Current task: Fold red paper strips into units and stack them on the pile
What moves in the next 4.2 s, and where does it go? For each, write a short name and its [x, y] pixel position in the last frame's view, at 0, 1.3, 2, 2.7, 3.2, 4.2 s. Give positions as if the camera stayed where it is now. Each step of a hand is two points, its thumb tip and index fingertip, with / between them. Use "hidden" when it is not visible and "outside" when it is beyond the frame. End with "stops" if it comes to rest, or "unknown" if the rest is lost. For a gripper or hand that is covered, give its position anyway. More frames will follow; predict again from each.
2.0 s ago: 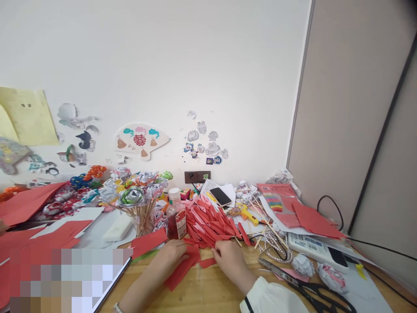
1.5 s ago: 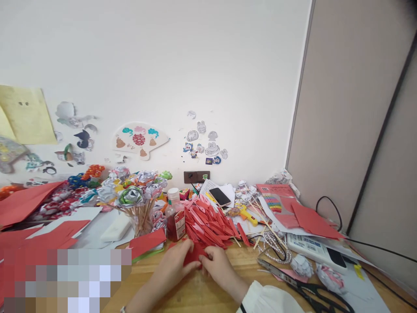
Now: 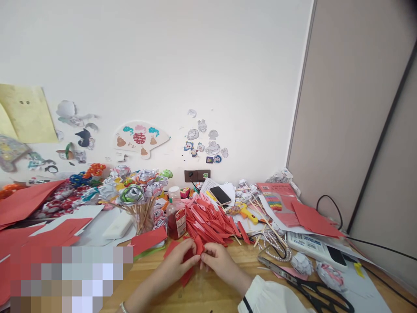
red paper strip: [196, 253] [200, 252] [194, 262] [194, 266] [195, 268] [200, 253]
left hand: [201, 254]/[197, 258] [187, 236]/[188, 237] [206, 250]/[207, 255] [207, 250]/[205, 256] [207, 252]/[204, 259] [206, 249]/[197, 259]
right hand: [200, 253]/[200, 261] [210, 240]/[212, 250] [205, 245]/[205, 243] [203, 245]/[205, 251] [204, 245]/[205, 252] [210, 237]/[212, 245]

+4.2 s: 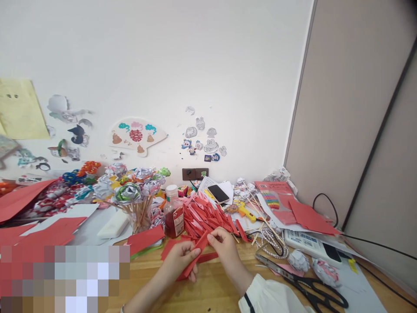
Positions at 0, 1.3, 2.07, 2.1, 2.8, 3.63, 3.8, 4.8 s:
red paper strip: [197, 252] [201, 253] [204, 244] [204, 244] [200, 246] [196, 254] [196, 255] [193, 265]
left hand: [204, 248]/[195, 257] [196, 250]/[193, 262] [197, 245]/[192, 257] [197, 245]/[192, 257] [200, 250]/[203, 246] [199, 246]/[194, 257] [200, 248]/[194, 258] [200, 245]/[200, 255]
right hand: [208, 236]/[210, 243] [206, 248]/[207, 251] [217, 230]/[216, 238] [217, 230]/[216, 238] [207, 235]/[201, 240] [204, 241]/[201, 245] [203, 243]/[201, 248] [201, 246]/[204, 249]

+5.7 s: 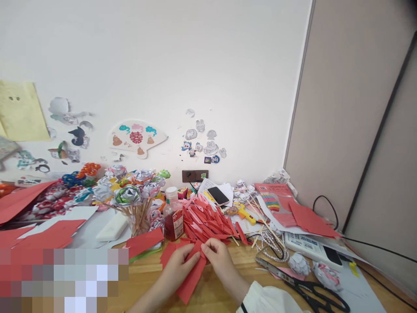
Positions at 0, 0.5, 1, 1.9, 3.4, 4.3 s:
red paper strip: [193, 274] [189, 271] [191, 275] [199, 278] [204, 280] [205, 277]
right hand: [203, 245]/[207, 255] [198, 251]/[203, 264] [202, 248]/[210, 262] [201, 252]/[202, 258] stops

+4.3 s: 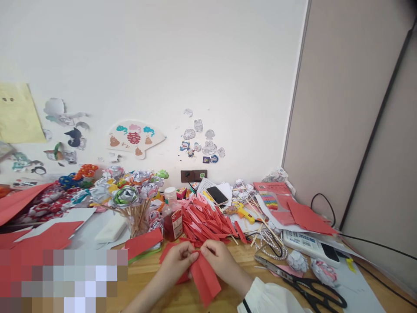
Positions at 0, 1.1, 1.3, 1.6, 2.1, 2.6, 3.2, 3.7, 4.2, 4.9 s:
red paper strip: [205, 276] [199, 253] [200, 249] [201, 256] [194, 250] [197, 271] [197, 266] [199, 269] [199, 276] [194, 280]
left hand: [202, 252]/[194, 259] [193, 238]/[189, 249] [194, 240]/[189, 249] [199, 250]/[191, 258] [196, 245]/[190, 254] [202, 252]/[200, 260] [198, 249]/[196, 254] [201, 251]/[199, 258] [201, 250]/[198, 262] [201, 250]/[197, 264]
right hand: [203, 248]/[202, 258] [203, 250]/[206, 257] [205, 243]/[209, 246] [208, 240]/[211, 241] [205, 241]/[204, 246] [204, 251]/[203, 254] [204, 241]/[204, 257] [202, 247]/[200, 251] [197, 259]/[201, 254] [198, 258]/[200, 257]

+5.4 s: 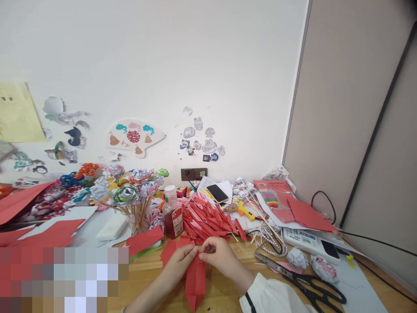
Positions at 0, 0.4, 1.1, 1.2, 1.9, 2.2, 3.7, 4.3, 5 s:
red paper strip: [195, 279] [195, 280] [199, 270] [205, 265] [197, 237] [195, 237] [198, 239] [197, 239] [201, 237]
left hand: [201, 247]/[197, 260] [203, 250]/[201, 261] [199, 248]/[196, 255] [199, 252]/[195, 259] [196, 240]/[190, 246] [199, 243]/[194, 247] [206, 252]/[202, 249] [204, 253]/[200, 249] [193, 243]/[189, 251]
right hand: [200, 257]/[200, 254] [201, 257]/[200, 256] [204, 250]/[203, 253] [205, 248]/[203, 251] [201, 253]/[197, 255] [199, 253]/[198, 256] [203, 247]/[201, 249] [203, 243]/[205, 234] [217, 227]/[219, 219]

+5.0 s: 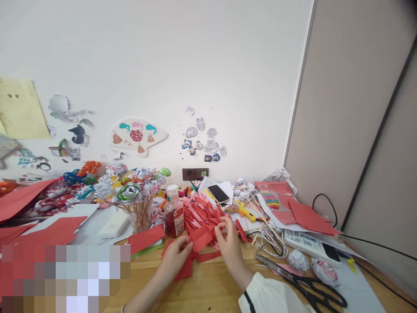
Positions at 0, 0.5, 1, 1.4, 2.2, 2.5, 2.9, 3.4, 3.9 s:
red paper strip: [201, 237] [202, 243] [204, 244] [204, 243] [204, 243] [207, 249] [207, 249] [209, 249] [206, 255]
left hand: [194, 243]/[189, 251] [194, 247]/[189, 255] [195, 248]/[191, 256] [195, 249]/[192, 256] [197, 245]/[193, 255] [201, 246]/[200, 255] [198, 244]/[199, 242] [198, 241]/[199, 249] [201, 244]/[197, 253]
right hand: [218, 228]/[220, 220] [220, 201]/[221, 193] [230, 197]/[225, 193] [229, 200]/[225, 196] [213, 232]/[213, 235] [216, 242]/[215, 243] [217, 241]/[214, 237] [218, 241]/[215, 241] [217, 246]/[210, 248]

